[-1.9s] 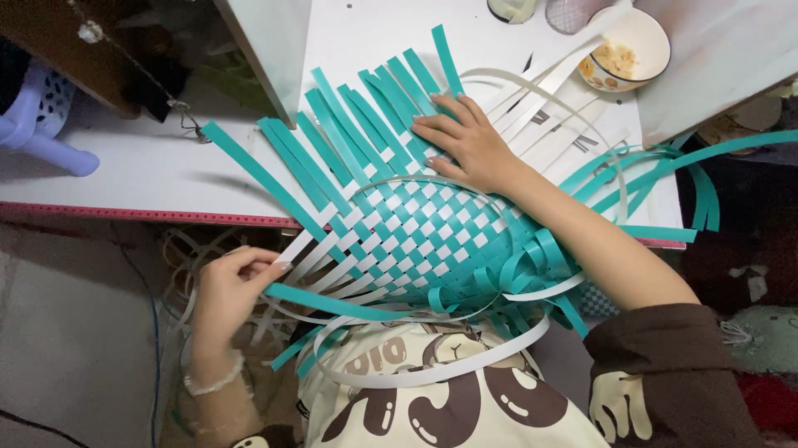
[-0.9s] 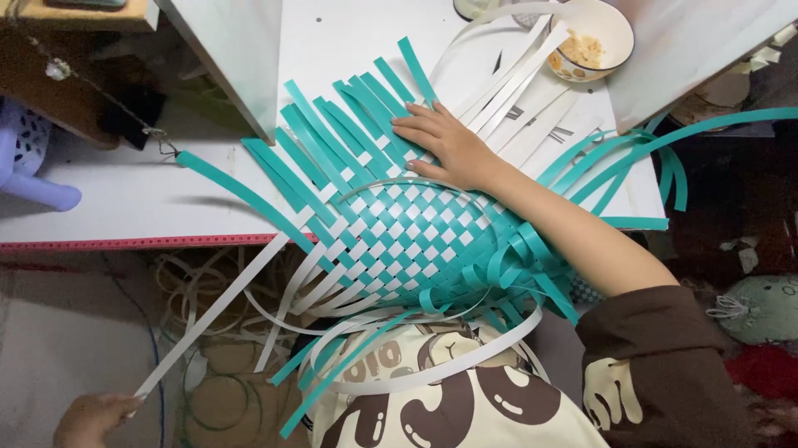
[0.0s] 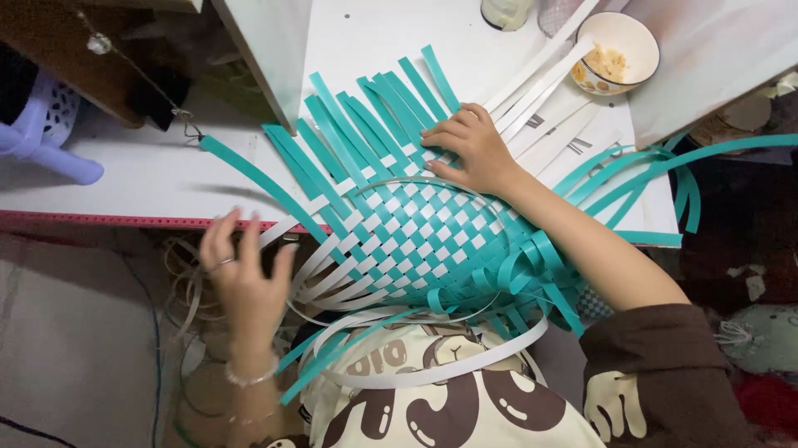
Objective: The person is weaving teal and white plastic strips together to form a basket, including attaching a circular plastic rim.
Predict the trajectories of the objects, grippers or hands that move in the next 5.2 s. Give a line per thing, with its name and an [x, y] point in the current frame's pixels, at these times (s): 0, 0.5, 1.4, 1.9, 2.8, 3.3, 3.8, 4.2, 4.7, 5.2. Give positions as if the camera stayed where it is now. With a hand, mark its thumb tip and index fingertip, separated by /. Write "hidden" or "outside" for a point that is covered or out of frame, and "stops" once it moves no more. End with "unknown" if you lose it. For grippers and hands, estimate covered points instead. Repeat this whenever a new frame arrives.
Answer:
teal and white woven basket panel: [418, 233] [419, 232] [418, 228] [419, 227] [423, 226] [431, 217] [443, 190] [454, 204] [431, 205] [431, 205]
white plastic strip: [368, 172] [373, 177] [370, 179] [373, 179] [375, 183] [379, 178] [395, 164] [412, 154] [399, 153] [399, 153]
white plastic strip: [436, 373] [436, 373] [436, 373] [436, 373] [436, 373] [436, 373] [436, 373] [456, 362] [544, 307] [514, 392]
left hand: [290, 243]/[262, 218] [326, 243]/[309, 232] [327, 248]/[295, 229] [333, 245]/[311, 239] [388, 213]/[349, 201] [389, 203]/[357, 196] [409, 171]/[381, 160] [402, 189]/[377, 180] [343, 233]/[335, 205] [377, 409]/[362, 399]
right hand: [422, 164]/[422, 144] [423, 164]/[422, 136] [414, 142]/[429, 136] [415, 134]/[426, 133] [413, 138]/[427, 136] [419, 135]/[431, 131] [445, 114]/[458, 107] [487, 305]/[488, 278] [629, 352]/[624, 323] [627, 385]/[613, 349]

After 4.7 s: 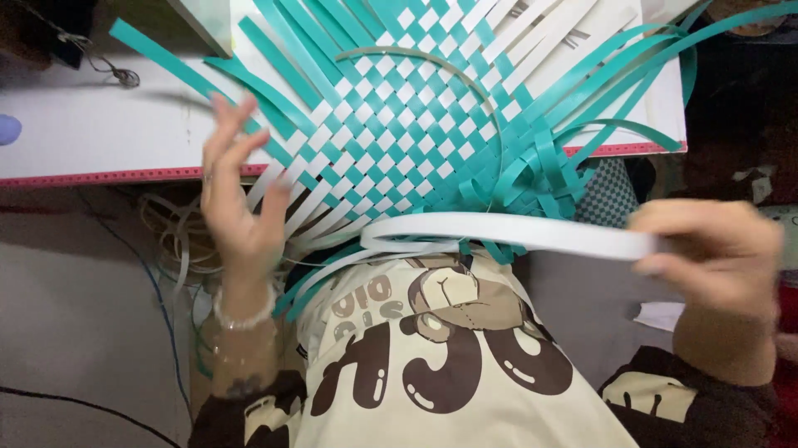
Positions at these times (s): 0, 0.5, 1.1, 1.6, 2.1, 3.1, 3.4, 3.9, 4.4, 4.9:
teal and white woven basket panel: [405, 131] [405, 131] [405, 131] [405, 131] [405, 131] [405, 131] [418, 133] [423, 136] [417, 138] [416, 134]
white plastic strip: [536, 233] [504, 325] [398, 318] [432, 252] [386, 128] [555, 181] outside [649, 42] [673, 41] [674, 35]
left hand: [288, 169]/[274, 136] [344, 364]/[333, 351] [89, 385]/[96, 391] [76, 369]/[85, 368] [136, 300]/[136, 309] [474, 197]/[491, 188] [444, 52]/[414, 8] [458, 45]/[421, 20] [444, 47]/[423, 19] [439, 43]/outside
right hand: [629, 275]/[625, 244] [625, 313]/[610, 275] [698, 260]/[676, 250] unknown

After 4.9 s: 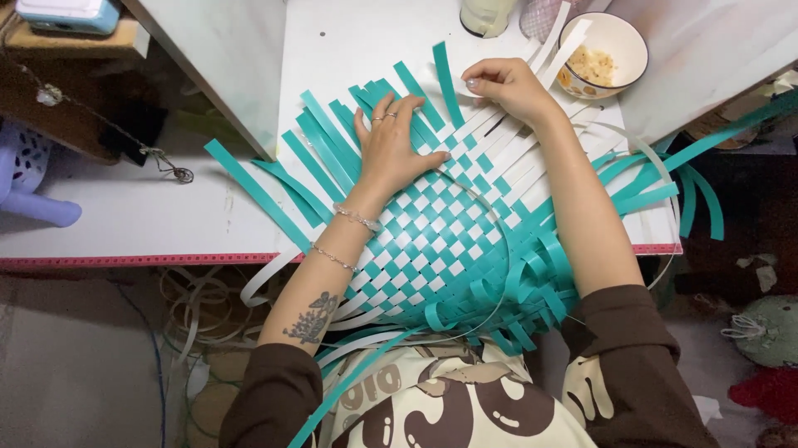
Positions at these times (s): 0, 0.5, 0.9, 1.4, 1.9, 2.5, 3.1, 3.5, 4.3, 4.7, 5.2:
white plastic strip: [655, 162] [666, 175] [637, 171] [631, 160] [633, 159] [617, 173] [615, 170] [613, 170] [611, 163] [611, 173] [609, 163]
left hand: [451, 157]/[422, 102] [451, 153]/[423, 102] [434, 123]/[411, 75] [398, 123]/[422, 95] [409, 117]/[414, 115] [420, 110]/[418, 118] [407, 101]/[406, 113] [402, 108]/[409, 115] [401, 140]/[405, 136] [406, 124]/[401, 124] [404, 114]/[386, 112]
right hand: [466, 85]/[459, 84] [471, 71]/[470, 73] [487, 65]/[490, 67] [450, 104]/[441, 104] [449, 109]/[441, 112] [428, 118]/[424, 113] [427, 111]/[425, 112] [425, 105]/[424, 109] [429, 114]/[425, 77] [413, 126]/[414, 98] [421, 101]/[420, 107]

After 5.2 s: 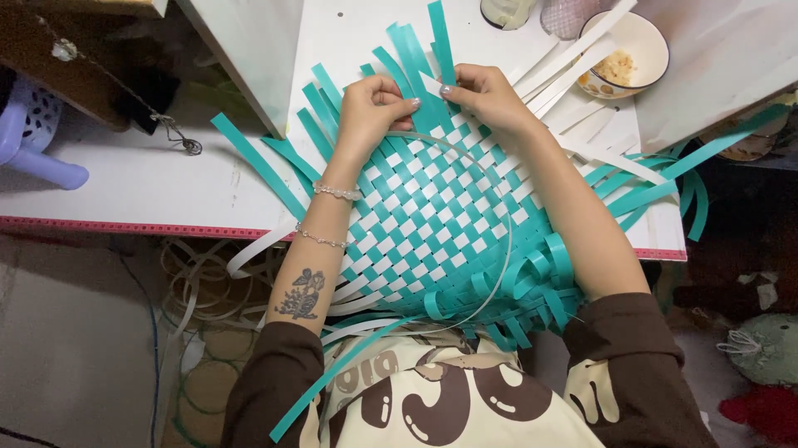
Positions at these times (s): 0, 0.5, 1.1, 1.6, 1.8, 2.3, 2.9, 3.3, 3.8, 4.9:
white plastic strip: [623, 163] [623, 165] [623, 162] [605, 101] [613, 86] [604, 91] [595, 93] [601, 92] [605, 105] [591, 77]
left hand: [420, 101]/[402, 98] [420, 85]/[393, 104] [426, 101]/[382, 110] [410, 115]/[403, 97] [413, 125]/[400, 108] [392, 97]/[378, 113] [404, 112]/[393, 113] [409, 122]/[413, 115] [408, 136]/[395, 130] [398, 129]/[390, 139]
right hand: [438, 90]/[436, 95] [434, 98]/[432, 95] [430, 110]/[446, 90] [442, 78]/[445, 47] [423, 108]/[423, 77] [419, 122]/[452, 117] [424, 117]/[430, 114] [422, 117]/[421, 112] [427, 101]/[434, 83] [401, 142]/[394, 130]

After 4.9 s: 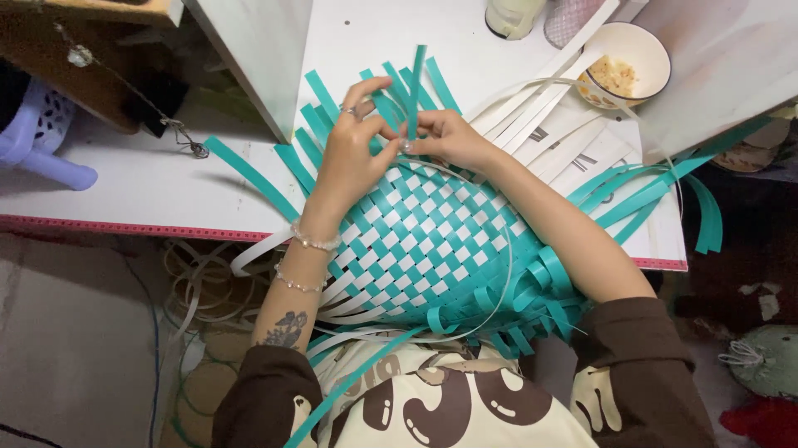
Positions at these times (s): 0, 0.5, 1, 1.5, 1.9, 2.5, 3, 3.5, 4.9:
teal and white woven basket panel: [426, 230] [427, 238] [419, 240] [415, 235] [418, 236] [417, 230] [418, 229] [414, 235] [412, 238]
white plastic strip: [592, 87] [580, 83] [571, 79] [567, 79] [566, 77] [607, 88] [587, 73] [561, 67] [577, 67]
left hand: [400, 135]/[392, 145] [371, 150]/[364, 158] [383, 158]/[382, 149] [382, 150]/[379, 144] [382, 152]/[378, 151] [367, 150]/[373, 135] [361, 170]/[360, 151] [355, 162]/[350, 146] [369, 168]/[359, 171]
right hand: [403, 148]/[397, 136] [398, 147]/[395, 142] [394, 146]/[396, 136] [396, 153]/[396, 142] [390, 142]/[397, 140] [392, 137]/[416, 135] [384, 156]/[394, 121] [373, 161]/[411, 125] [384, 156]/[406, 134]

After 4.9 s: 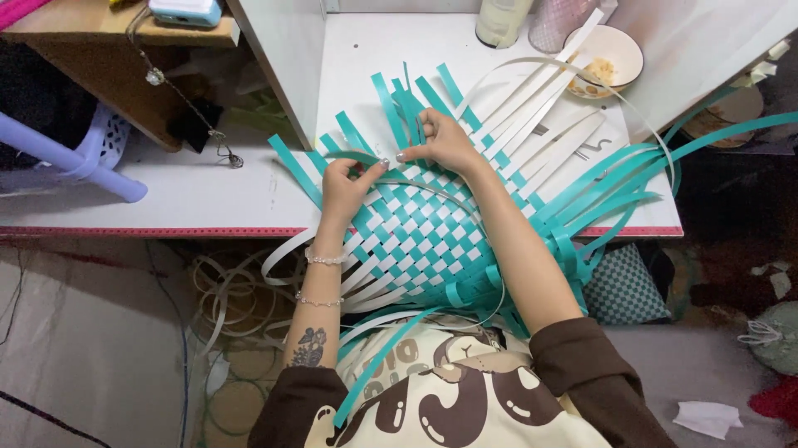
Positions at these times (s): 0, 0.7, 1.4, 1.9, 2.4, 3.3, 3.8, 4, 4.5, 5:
white plastic strip: [561, 63] [556, 64] [563, 68] [544, 62] [552, 62] [546, 56] [546, 59] [548, 62] [541, 65] [515, 59]
left hand: [388, 166]/[379, 170] [387, 166]/[385, 150] [379, 166]/[378, 158] [363, 158]/[337, 132] [369, 162]/[335, 136] [379, 173]/[372, 163] [374, 176]/[368, 172] [376, 176]/[368, 176] [376, 178]/[370, 182] [372, 174]/[373, 173]
right hand: [400, 155]/[418, 135] [403, 161]/[413, 136] [409, 159]/[408, 129] [400, 159]/[407, 140] [402, 159]/[408, 141] [395, 155]/[402, 135] [405, 159]/[409, 139] [402, 155]/[406, 137] [402, 147]/[403, 127] [381, 155]/[382, 147]

